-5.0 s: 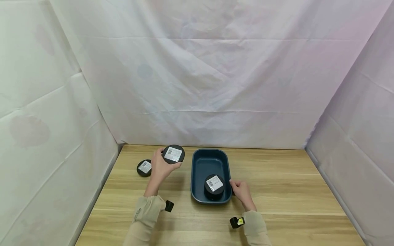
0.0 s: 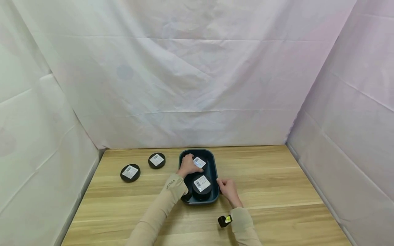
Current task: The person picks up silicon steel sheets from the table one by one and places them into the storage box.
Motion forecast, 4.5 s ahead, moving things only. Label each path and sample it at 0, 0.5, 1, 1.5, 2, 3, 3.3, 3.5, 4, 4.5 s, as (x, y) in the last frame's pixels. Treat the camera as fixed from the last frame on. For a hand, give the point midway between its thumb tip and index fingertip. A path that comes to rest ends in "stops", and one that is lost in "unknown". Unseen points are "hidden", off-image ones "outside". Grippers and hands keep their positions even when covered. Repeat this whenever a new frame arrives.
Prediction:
left hand: (198, 164) (198, 165) (198, 167) (198, 168) (198, 167) (188, 166) (180, 169) (177, 173) (170, 182) (168, 183)

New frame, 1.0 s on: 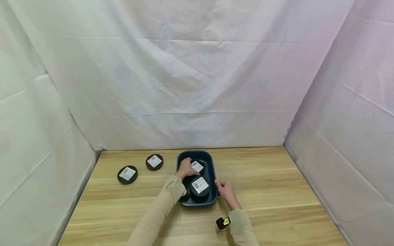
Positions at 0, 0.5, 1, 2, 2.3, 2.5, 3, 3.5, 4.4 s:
left hand: (196, 168) (196, 169) (196, 168) (186, 168) (178, 171) (175, 175) (168, 184) (166, 185) (143, 190)

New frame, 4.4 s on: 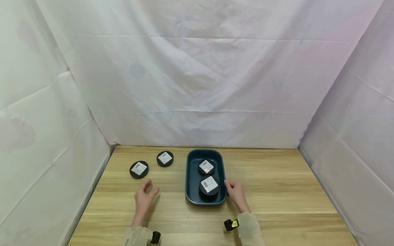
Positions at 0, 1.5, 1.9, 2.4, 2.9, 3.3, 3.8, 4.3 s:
left hand: (153, 186) (136, 185) (134, 182) (134, 175) (136, 174) (136, 173) (136, 172) (136, 169)

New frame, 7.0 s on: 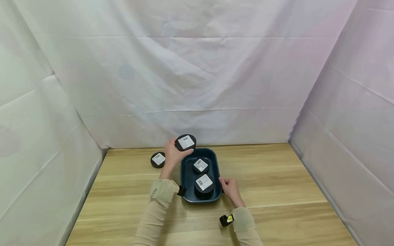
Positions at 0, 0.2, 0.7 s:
black round silicon steel sheet with white label: (185, 143) (192, 144) (197, 146)
left hand: (185, 144) (191, 145) (196, 147)

